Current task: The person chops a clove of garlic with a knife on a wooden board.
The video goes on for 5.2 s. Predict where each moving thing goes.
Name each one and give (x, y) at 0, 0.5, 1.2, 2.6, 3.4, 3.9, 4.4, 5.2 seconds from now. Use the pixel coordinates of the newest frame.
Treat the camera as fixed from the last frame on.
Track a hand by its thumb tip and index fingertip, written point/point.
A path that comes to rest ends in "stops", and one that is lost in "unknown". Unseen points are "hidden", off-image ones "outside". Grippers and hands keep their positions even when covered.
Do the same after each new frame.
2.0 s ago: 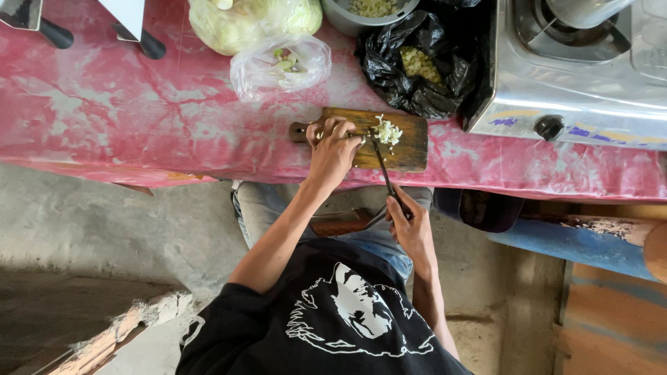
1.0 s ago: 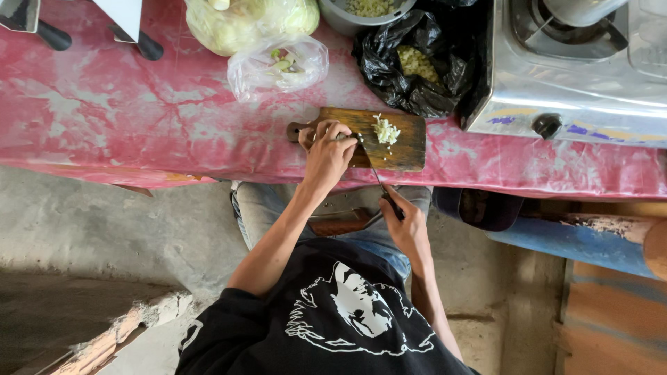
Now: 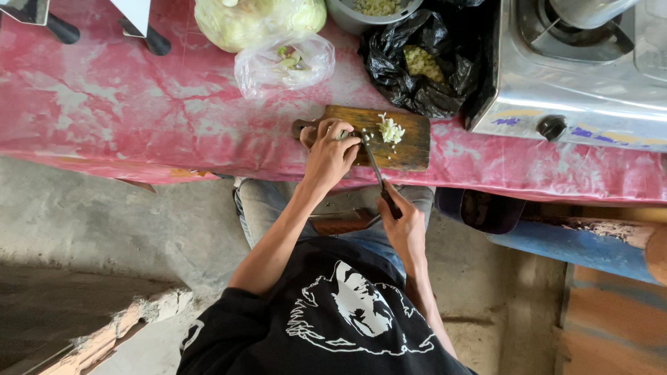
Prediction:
peeled garlic clove: (354, 135) (337, 131) (361, 137) (359, 135) (358, 134) (360, 134) (363, 139) (365, 138)
right hand: (380, 202)/(388, 181) (384, 199)/(387, 183) (394, 199)/(396, 181) (387, 198)/(390, 182) (380, 197)/(387, 178) (384, 201)/(385, 185) stops

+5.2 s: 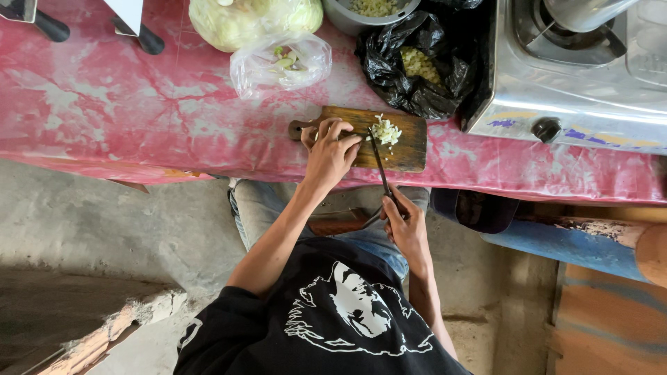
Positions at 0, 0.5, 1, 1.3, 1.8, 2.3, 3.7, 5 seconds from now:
right hand: (385, 200)/(388, 183) (378, 201)/(386, 179) (385, 200)/(390, 182) (379, 202)/(382, 185) (378, 199)/(381, 182) (376, 192)/(381, 176) (377, 187)/(380, 172) (372, 196)/(378, 174)

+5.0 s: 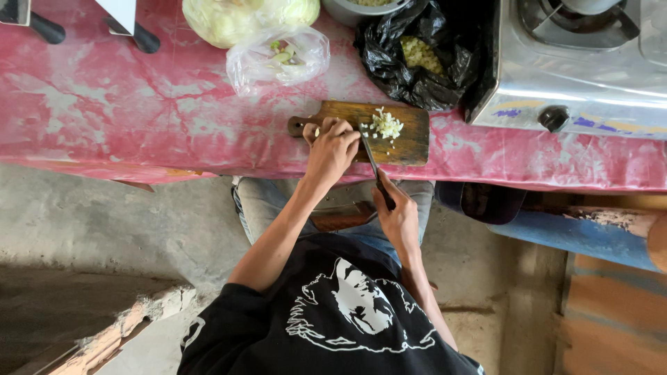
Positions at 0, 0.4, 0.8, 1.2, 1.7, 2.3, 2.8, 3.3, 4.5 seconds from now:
peeled garlic clove: (363, 134) (362, 135) (363, 136) (361, 132) (359, 137) (359, 137) (351, 144) (361, 138) (361, 135)
left hand: (356, 142)/(356, 138) (358, 141)/(358, 140) (358, 142)/(358, 138) (355, 139)/(356, 136) (354, 143)/(355, 138) (355, 148)/(354, 140) (348, 153)/(343, 151) (357, 144)/(357, 144) (356, 141)/(357, 139)

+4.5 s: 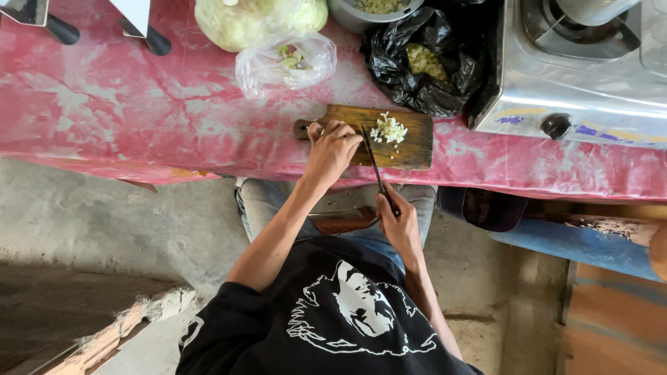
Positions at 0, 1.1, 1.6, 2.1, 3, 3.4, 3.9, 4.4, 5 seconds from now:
left hand: (357, 144)/(358, 143) (357, 144)/(359, 143) (357, 143)/(359, 143) (355, 142)/(355, 140) (345, 138)/(345, 133) (347, 139)/(346, 135) (362, 149)/(360, 141) (344, 140)/(342, 138) (359, 145)/(358, 143)

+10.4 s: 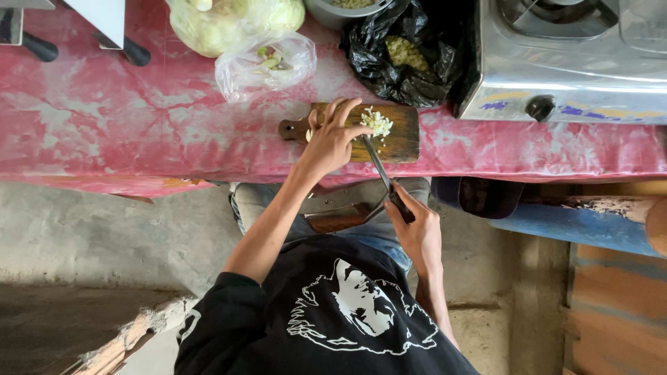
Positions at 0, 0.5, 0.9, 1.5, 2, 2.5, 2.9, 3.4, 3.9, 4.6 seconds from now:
black-handled kitchen knife: (382, 174) (385, 171) (378, 163) (383, 160) (380, 159) (364, 171) (367, 166) (369, 164) (363, 164) (361, 163)
left hand: (346, 140)/(368, 135) (345, 134)/(357, 127) (343, 134)/(353, 117) (356, 135)/(357, 106) (362, 132)/(360, 118) (340, 136)/(338, 129) (343, 135)/(344, 133) (343, 135)/(343, 133) (341, 133)/(342, 130) (335, 134)/(336, 130)
right hand: (387, 204)/(395, 181) (389, 199)/(392, 180) (382, 193)/(386, 176) (385, 188)/(388, 173) (382, 187)/(385, 171) (369, 194)/(369, 180) (372, 191)/(372, 178) (372, 191)/(379, 173) (367, 188)/(373, 169) (366, 189)/(371, 169)

